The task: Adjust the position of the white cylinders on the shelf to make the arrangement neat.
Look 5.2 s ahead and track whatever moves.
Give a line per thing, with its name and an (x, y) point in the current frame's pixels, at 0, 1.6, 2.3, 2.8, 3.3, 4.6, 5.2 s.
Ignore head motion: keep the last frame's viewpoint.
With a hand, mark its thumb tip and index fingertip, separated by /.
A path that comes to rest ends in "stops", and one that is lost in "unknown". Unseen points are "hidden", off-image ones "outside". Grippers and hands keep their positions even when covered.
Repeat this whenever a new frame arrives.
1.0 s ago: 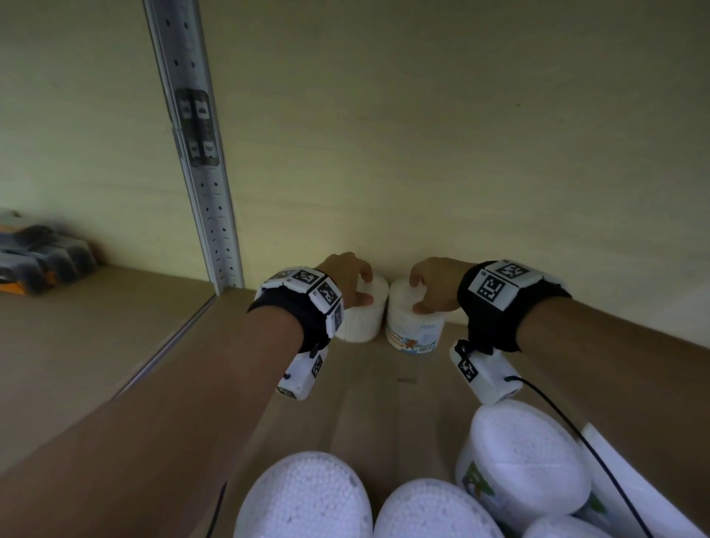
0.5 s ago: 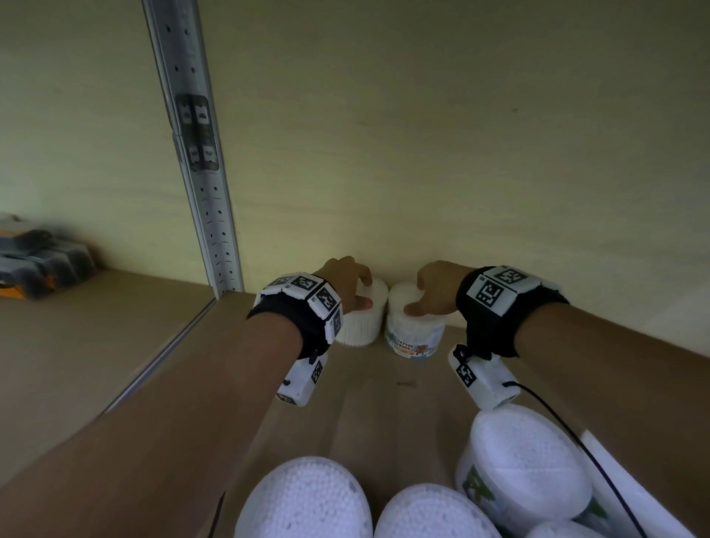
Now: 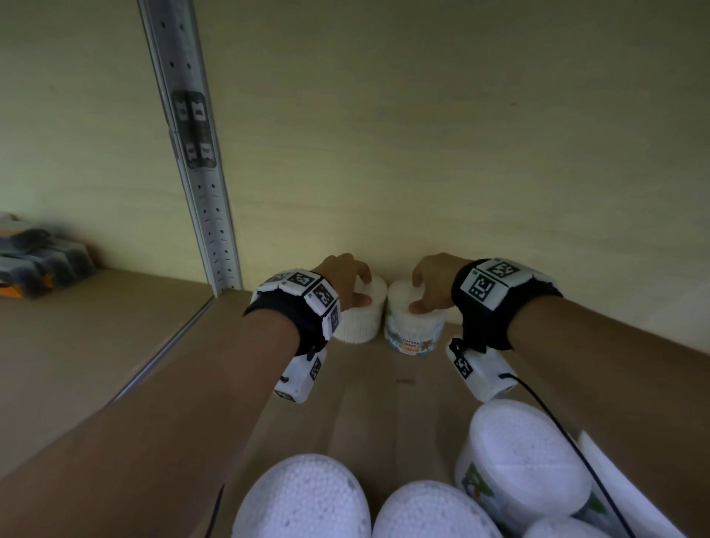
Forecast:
white cylindrical cotton swab tub: (362, 314) (359, 314) (361, 314) (362, 311) (355, 311) (347, 351) (329, 409)
white cylindrical cotton swab tub: (414, 318) (414, 319) (413, 319) (412, 319) (412, 319) (408, 358) (402, 408)
left hand: (370, 299)/(366, 279) (348, 284)/(381, 281) (365, 290)/(369, 273) (375, 287)/(353, 274) (360, 288)/(364, 268) (351, 331)/(369, 306) (333, 391)/(358, 350)
right hand: (406, 304)/(422, 287) (416, 291)/(428, 291) (421, 300)/(425, 290) unknown

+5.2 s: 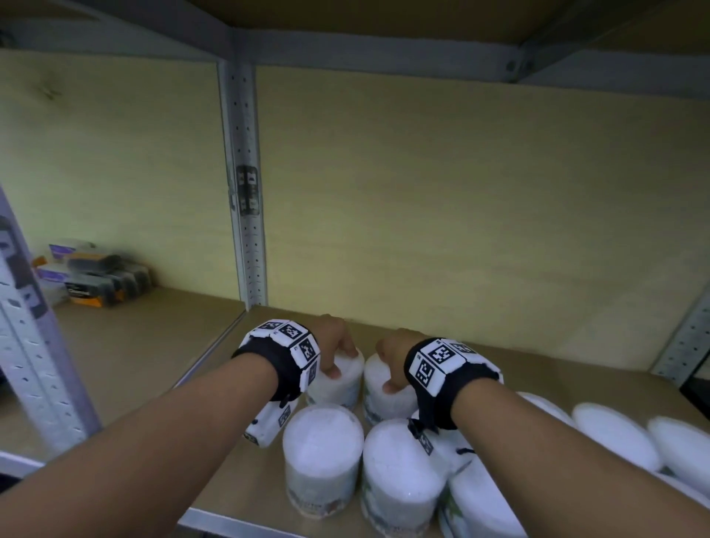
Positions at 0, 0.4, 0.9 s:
left hand: (341, 368)/(357, 344) (338, 382)/(355, 355) (336, 389)/(354, 362)
right hand: (377, 390)/(387, 366) (381, 403)/(387, 376) (383, 409)/(393, 383)

